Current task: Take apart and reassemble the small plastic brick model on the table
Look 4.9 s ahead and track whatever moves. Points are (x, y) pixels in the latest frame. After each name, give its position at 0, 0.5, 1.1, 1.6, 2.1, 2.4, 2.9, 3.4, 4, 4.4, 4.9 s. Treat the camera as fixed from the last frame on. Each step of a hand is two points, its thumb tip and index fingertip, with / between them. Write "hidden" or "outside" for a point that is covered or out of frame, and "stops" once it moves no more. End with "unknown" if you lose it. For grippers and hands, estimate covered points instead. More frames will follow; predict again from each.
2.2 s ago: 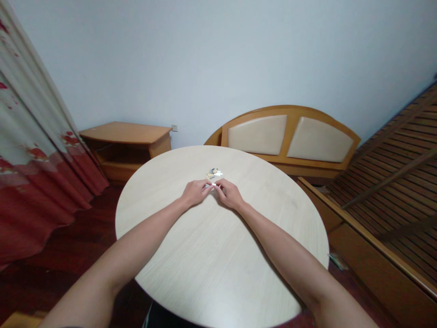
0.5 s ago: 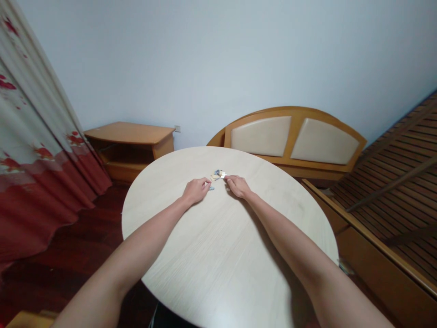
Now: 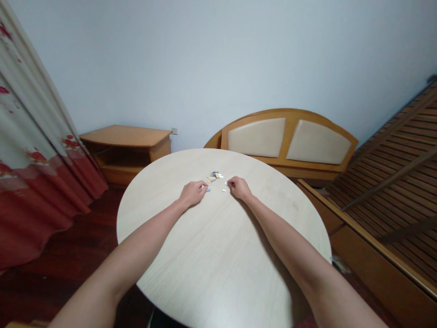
white plastic brick strip: (226, 183) (220, 179) (216, 190) stops
left hand: (205, 188)/(207, 187) (204, 188)/(207, 187) (216, 194)/(218, 191) (214, 191)/(213, 192) (213, 191)/(213, 193) (212, 191)/(213, 193) (211, 191)/(212, 194) (212, 190)/(215, 191) stops
right hand: (230, 185)/(226, 184) (225, 183)/(221, 182) (220, 192)/(217, 193) (218, 191)/(215, 191) (218, 191)/(218, 194) (218, 190)/(217, 194) (219, 190)/(217, 194) (219, 189)/(216, 194) (218, 191)/(217, 193) stops

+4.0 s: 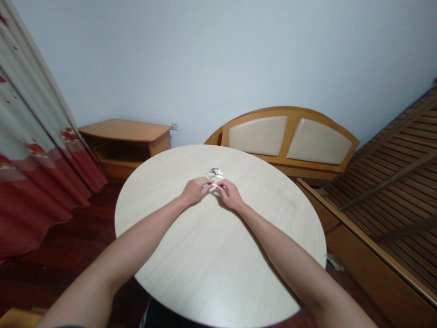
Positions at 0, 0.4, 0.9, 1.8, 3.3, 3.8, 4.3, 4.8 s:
white plastic brick strip: (214, 184) (214, 185) (214, 184) (213, 185) (227, 184) hidden hidden hidden
tan plastic brick strip: hidden hidden hidden hidden hidden (215, 174) (212, 178) (212, 185)
left hand: (212, 186)/(214, 184) (213, 187)/(213, 184) (212, 187)/(213, 184) (212, 187)/(213, 185) (205, 188)/(206, 184) (204, 185)/(204, 182) (208, 187)/(210, 181) (212, 188)/(212, 185)
right hand: (217, 187)/(215, 189) (216, 187)/(215, 189) (217, 186)/(216, 187) (216, 187)/(215, 186) (226, 185)/(225, 183) (216, 172)/(219, 173) (218, 179)/(216, 179) (215, 188)/(212, 184)

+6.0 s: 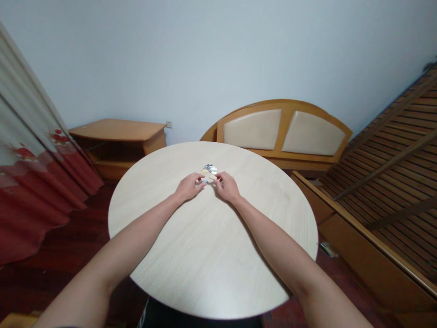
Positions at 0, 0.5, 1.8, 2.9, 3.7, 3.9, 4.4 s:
left hand: (205, 184)/(205, 179) (208, 185)/(206, 183) (207, 184)/(206, 186) stops
right hand: (215, 180)/(214, 178) (208, 185)/(206, 183) (209, 183)/(208, 185) stops

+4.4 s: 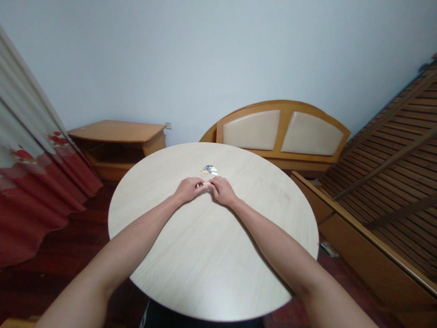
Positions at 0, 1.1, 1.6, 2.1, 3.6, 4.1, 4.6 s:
tan plastic brick strip: (206, 184) (205, 194) stops
white plastic brick piece: (214, 173) (214, 173) (214, 173) (233, 179) (206, 184) stops
left hand: (209, 186)/(204, 189) (207, 195)/(205, 192) (204, 196)/(203, 193) (203, 193)/(203, 193) (206, 185)/(205, 188) stops
right hand: (209, 185)/(208, 187) (221, 175)/(216, 180) (218, 175)/(214, 174) (235, 181)/(232, 179) (211, 186)/(207, 186) stops

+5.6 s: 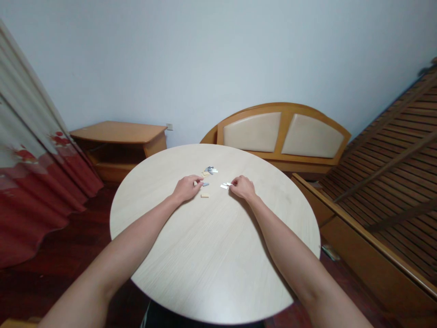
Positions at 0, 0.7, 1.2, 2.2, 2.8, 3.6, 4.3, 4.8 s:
gray plastic brick piece: hidden hidden (212, 173) (208, 185) stops
right hand: (232, 186)/(232, 186) (222, 182)/(223, 182) (214, 174)/(214, 179) (211, 186)/(209, 186) (212, 185)/(210, 186) (211, 185)/(210, 186) (213, 186)/(211, 185) (219, 179)/(216, 176)

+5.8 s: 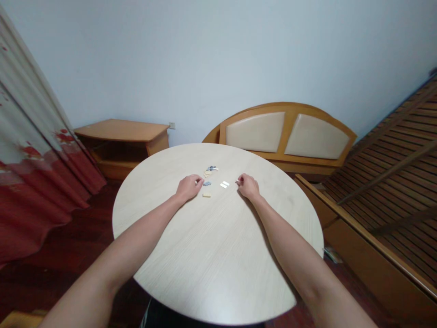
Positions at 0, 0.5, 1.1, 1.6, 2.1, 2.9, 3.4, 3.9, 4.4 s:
small white plastic brick plate: (238, 181) (210, 185) stops
left hand: (202, 181)/(203, 183) (210, 186)/(210, 188) (211, 186)/(210, 187) (211, 187)/(210, 187) (211, 187)/(209, 187) (211, 187)/(210, 186) (211, 187)/(211, 186) stops
right hand: (239, 182)/(237, 181) (213, 187)/(210, 186) (214, 186)/(213, 188) (214, 186)/(211, 183) (214, 187)/(211, 185) stops

